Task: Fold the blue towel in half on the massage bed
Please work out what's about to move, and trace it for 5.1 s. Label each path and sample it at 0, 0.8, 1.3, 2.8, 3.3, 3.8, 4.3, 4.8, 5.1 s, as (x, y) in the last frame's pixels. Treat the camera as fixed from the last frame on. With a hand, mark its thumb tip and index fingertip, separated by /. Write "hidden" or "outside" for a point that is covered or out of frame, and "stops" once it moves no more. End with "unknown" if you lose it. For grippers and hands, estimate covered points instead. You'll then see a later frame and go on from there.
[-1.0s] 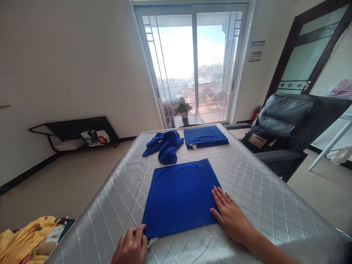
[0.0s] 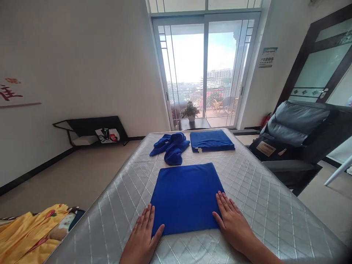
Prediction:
left hand: (161, 226)/(154, 205) (192, 210)/(191, 193) (204, 196)/(201, 181) (164, 194)/(157, 186) (218, 174)/(212, 167) (173, 175)/(169, 168) (167, 175)/(162, 169) (167, 175)/(162, 168) (171, 172)/(163, 167)
right hand: (212, 212)/(215, 196) (207, 189)/(210, 178) (209, 189)/(211, 178) (205, 173)/(207, 165) (209, 176)/(208, 166) (207, 173)/(208, 165) unknown

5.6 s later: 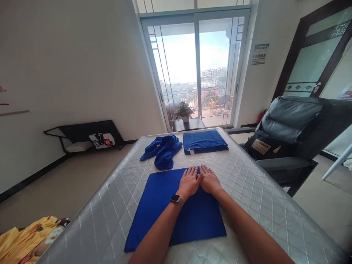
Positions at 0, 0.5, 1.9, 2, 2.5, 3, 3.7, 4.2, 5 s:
left hand: (202, 175)/(199, 168) (164, 179)/(158, 172) (202, 179)/(199, 170) (207, 176)/(204, 169) (173, 179)/(170, 171) (162, 180)/(156, 172) (161, 180)/(155, 173) (191, 194)/(190, 180) (160, 205)/(153, 191)
right hand: (200, 176)/(200, 167) (198, 174)/(200, 166) (198, 178)/(200, 168) (198, 180)/(199, 168) (197, 176)/(200, 168) (197, 176)/(200, 167) (197, 183)/(201, 173) stops

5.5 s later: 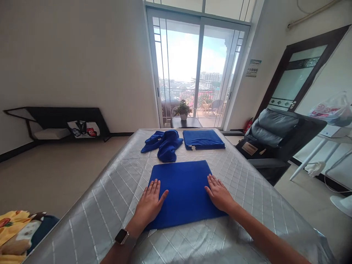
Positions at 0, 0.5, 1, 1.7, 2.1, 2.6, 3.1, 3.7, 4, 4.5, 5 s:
left hand: (167, 194)/(160, 182) (180, 195)/(176, 179) (212, 195)/(207, 180) (165, 206)/(157, 190) unknown
right hand: (205, 187)/(208, 177) (206, 188)/(208, 177) (208, 190)/(207, 178) (208, 192)/(208, 180) (208, 205)/(209, 190) (210, 206)/(209, 191) (208, 205)/(209, 191) (208, 204)/(209, 189) (202, 183)/(204, 173) (202, 180)/(204, 171) (205, 183)/(204, 173)

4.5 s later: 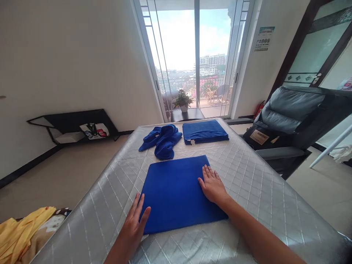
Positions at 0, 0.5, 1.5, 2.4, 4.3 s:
left hand: (147, 208)/(143, 194) (210, 186)/(206, 172) (160, 178)/(151, 170) (196, 176)/(193, 165) (162, 171)/(157, 164)
right hand: (199, 178)/(203, 168) (203, 181)/(203, 169) (198, 171)/(201, 162) (198, 165)/(201, 157) unknown

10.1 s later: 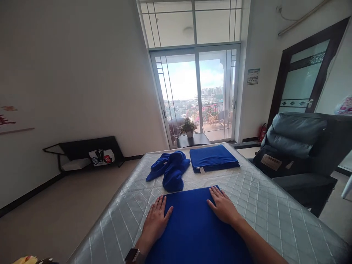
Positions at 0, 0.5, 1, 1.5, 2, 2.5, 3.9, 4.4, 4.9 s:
left hand: (172, 208)/(165, 197) (172, 209)/(166, 197) (195, 204)/(189, 193) (205, 199)/(200, 189) (172, 204)/(165, 195) (172, 204)/(166, 195) (172, 211)/(164, 200) stops
right hand: (208, 199)/(210, 188) (210, 198)/(212, 187) (212, 198)/(212, 187) (212, 198)/(212, 187) (211, 198)/(212, 187) (212, 201)/(213, 190) (213, 201)/(213, 190) (214, 203)/(213, 190) (214, 212)/(216, 198)

